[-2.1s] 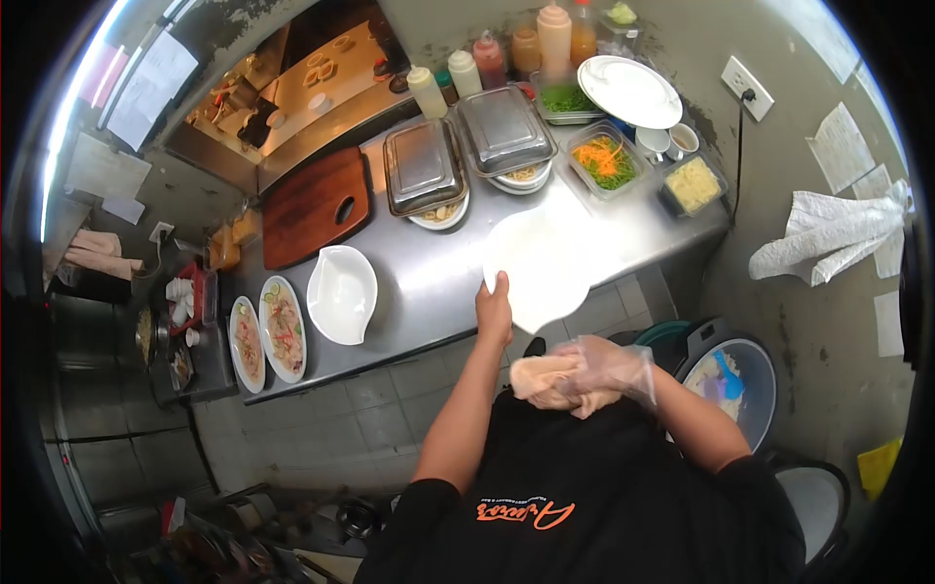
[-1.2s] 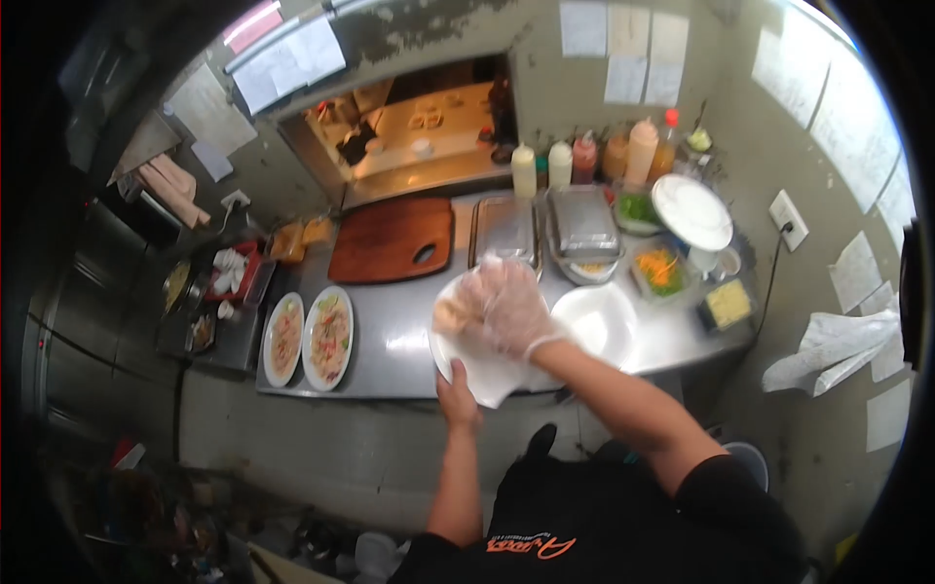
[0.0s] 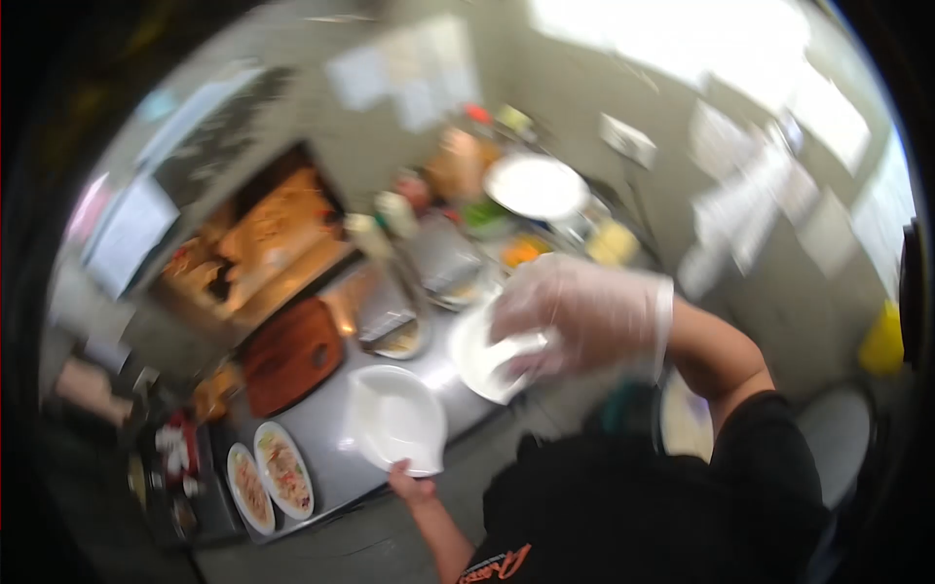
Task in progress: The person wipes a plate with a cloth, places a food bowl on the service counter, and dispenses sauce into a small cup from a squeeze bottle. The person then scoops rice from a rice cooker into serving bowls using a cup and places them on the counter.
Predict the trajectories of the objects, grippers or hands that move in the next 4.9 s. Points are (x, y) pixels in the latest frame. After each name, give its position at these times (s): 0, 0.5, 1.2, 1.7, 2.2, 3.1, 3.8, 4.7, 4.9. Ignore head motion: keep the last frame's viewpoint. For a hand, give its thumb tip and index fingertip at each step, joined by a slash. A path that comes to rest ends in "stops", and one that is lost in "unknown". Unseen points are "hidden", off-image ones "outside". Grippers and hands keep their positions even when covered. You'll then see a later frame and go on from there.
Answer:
white leaf-shaped bowl: (397, 420) (554, 340) (627, 374) (700, 383) (695, 368) (664, 360) (669, 369) (691, 359) (695, 356)
purple measuring cup: hidden (710, 391) (666, 426) (749, 396) (730, 420) (723, 410) stops
left hand: (403, 461)/(399, 442) (526, 354)/(546, 342) (609, 375)/(606, 372) (685, 372)/(678, 380) (671, 359)/(672, 362) (643, 354)/(645, 353) (649, 357)/(649, 356) (687, 354)/(682, 354) (691, 356)/(690, 356)
right hand: (516, 371)/(514, 342) (698, 407)/(703, 402) (667, 442)/(671, 435) (748, 416)/(749, 413) (711, 433)/(719, 433) (685, 468)/(685, 451) (702, 447)/(705, 432) (736, 464)/(745, 453) (675, 571)/(688, 562)

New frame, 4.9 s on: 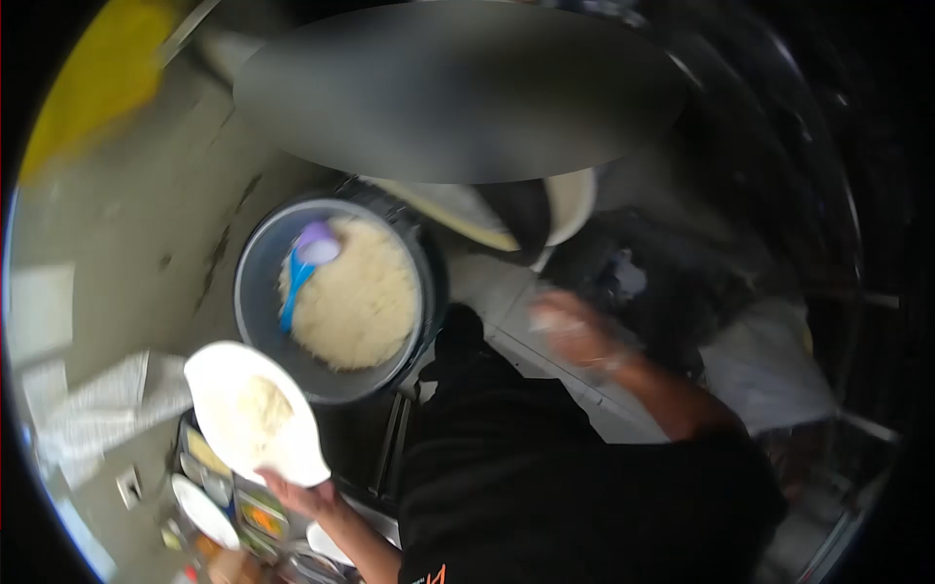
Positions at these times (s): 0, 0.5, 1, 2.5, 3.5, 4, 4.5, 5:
white leaf-shaped bowl: (254, 415) (267, 443) (279, 456) (284, 452) (279, 445) (283, 396) (273, 387) (271, 407)
purple measuring cup: (318, 244) (318, 244) (318, 244) (388, 269) (375, 299) (286, 311) (282, 290) hidden
left hand: (257, 466)/(257, 435) (274, 496)/(271, 461) (292, 504)/(289, 476) (298, 499)/(297, 473) (288, 491)/(287, 466) (279, 436)/(290, 415) (271, 427)/(277, 404) (269, 445)/(277, 414)
right hand: (553, 330)/(539, 311) (364, 321)/(379, 319) (339, 343)/(329, 336) (365, 269)/(366, 259) (380, 313)/(376, 304) (278, 355)/(289, 336) (263, 352)/(265, 337) (232, 427)/(211, 419)

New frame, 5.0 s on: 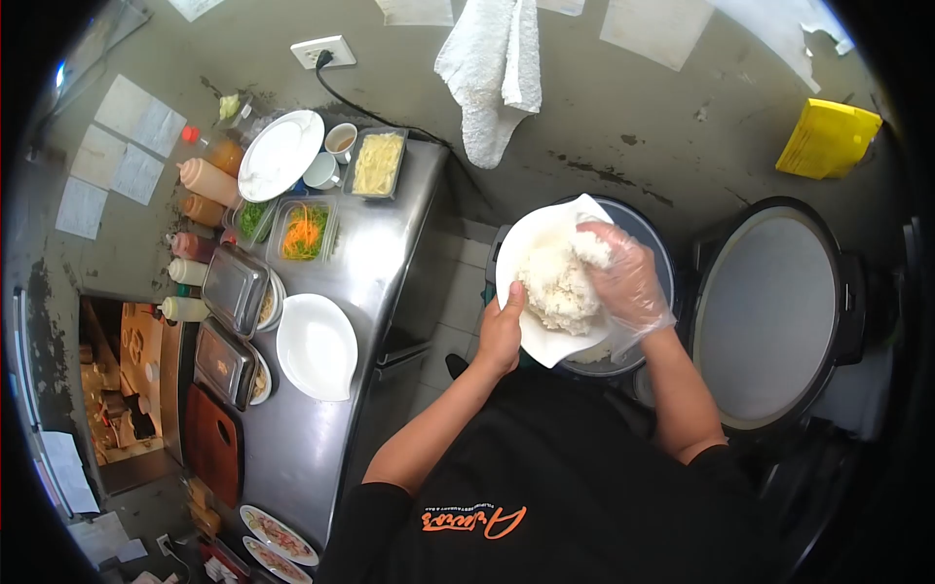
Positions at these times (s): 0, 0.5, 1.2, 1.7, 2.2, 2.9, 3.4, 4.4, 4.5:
white leaf-shaped bowl: (555, 280) (554, 283) (532, 280) (530, 271) (533, 266) (486, 269) (475, 275) (462, 275) (462, 277)
purple measuring cup: hidden hidden hidden (610, 278) (610, 278) (610, 278) (604, 280) (601, 286) (622, 253)
left hand: (516, 282)/(531, 279) (512, 287)/(528, 282) (507, 294)/(511, 289) (505, 287)/(509, 279) (491, 286)/(504, 279) (443, 290)/(452, 278) (433, 299)/(441, 288) (422, 302)/(433, 286) (420, 305)/(431, 290)
right hand: (579, 260)/(580, 234) (576, 268)/(579, 254) (555, 239)/(548, 223) (546, 268)/(541, 252) (520, 293)/(519, 267) (566, 316)/(567, 305) (612, 295)/(617, 287) (599, 300)/(608, 298) (619, 275)/(622, 267)

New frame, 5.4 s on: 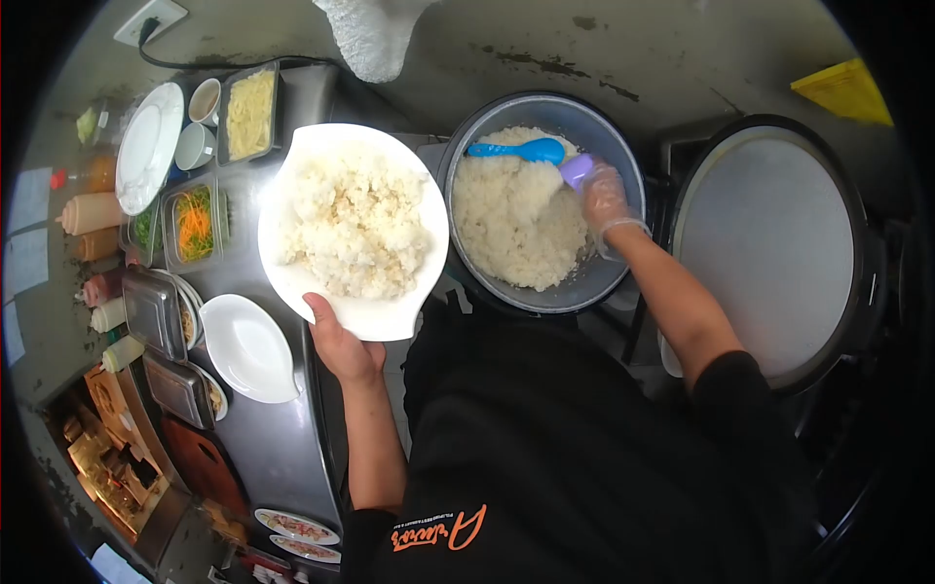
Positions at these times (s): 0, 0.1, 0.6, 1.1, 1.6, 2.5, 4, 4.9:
white leaf-shaped bowl: (354, 232) (356, 233) (367, 236) (378, 239) (405, 223) (496, 204) (453, 233) (361, 335)
purple measuring cup: (579, 172) (561, 206) (533, 236) (551, 203) (550, 254) hidden hidden (547, 246)
right hand: (577, 195)/(578, 184) (557, 219)/(558, 208) (534, 254)/(534, 237) (549, 228)/(547, 217) (569, 273)/(563, 262) (544, 226)/(546, 206) (519, 237)/(531, 248) (330, 297)/(328, 279)

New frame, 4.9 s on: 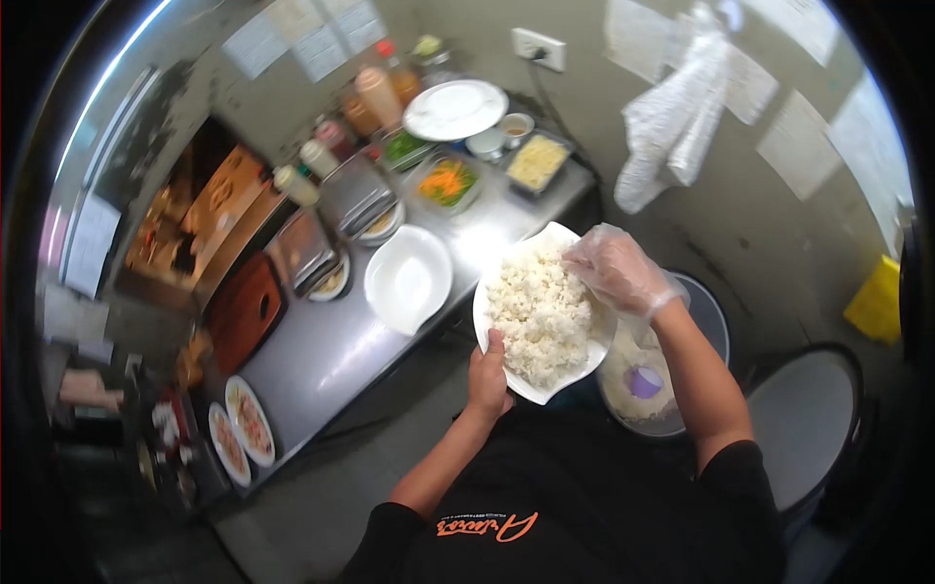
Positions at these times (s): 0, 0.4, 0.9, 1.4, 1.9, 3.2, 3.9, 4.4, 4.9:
white leaf-shaped bowl: (544, 312) (387, 323) (244, 256) (234, 225) stops
purple measuring cup: (644, 383) (644, 383) (644, 383) (644, 383) (644, 383) (636, 376) (672, 354) (670, 364) (677, 358)
left hand: (494, 328)/(512, 317) (346, 362)/(370, 341) (225, 284)/(240, 270) (219, 249)/(232, 242) (162, 315)/(182, 274) (540, 345)/(643, 317) (378, 347)/(381, 350) (375, 327)/(383, 336) (403, 306)/(404, 295)
right hand: (580, 263)/(583, 257) (416, 292)/(407, 282) (296, 293)/(300, 276) (458, 315)/(471, 308) (629, 349)/(639, 350) (635, 381)/(639, 381) (672, 376)/(681, 376) (669, 372)/(679, 372) (663, 366)/(661, 364)

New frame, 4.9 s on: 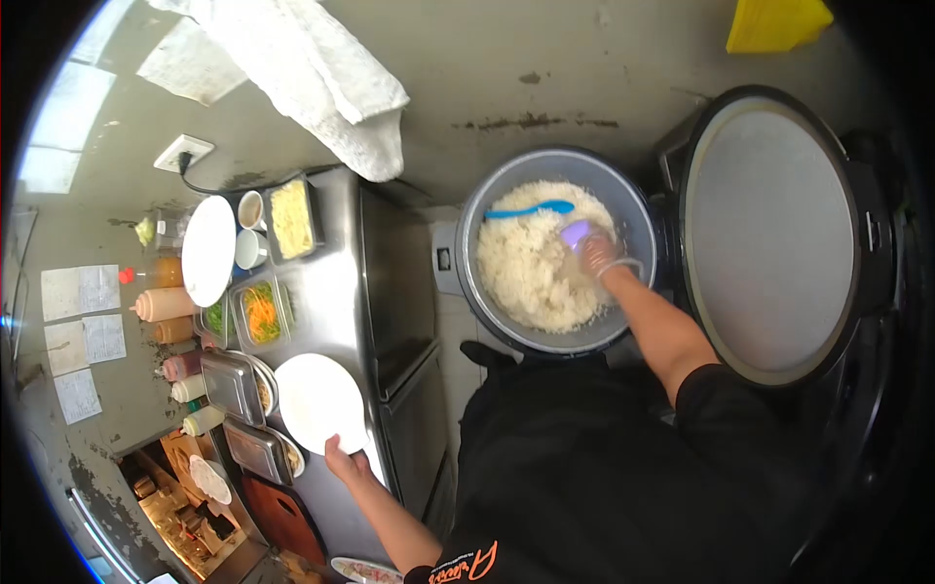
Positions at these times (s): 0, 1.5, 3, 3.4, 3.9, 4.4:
white leaf-shaped bowl: (321, 404) (426, 279) (426, 288) (500, 263) (510, 265) (498, 261)
purple measuring cup: (579, 237) (562, 287) (563, 300) (534, 240) (565, 218) (558, 236)
left hand: (337, 437)/(331, 423) (379, 324)/(393, 305) (386, 324)/(393, 309) (462, 278)/(477, 268) (467, 279)/(474, 267) (450, 286)/(465, 270)
right hand: (573, 253)/(570, 250) (561, 291)/(546, 278) (571, 297)/(564, 299) (538, 287)/(561, 289) (562, 278)/(581, 275) (571, 277)/(590, 276)

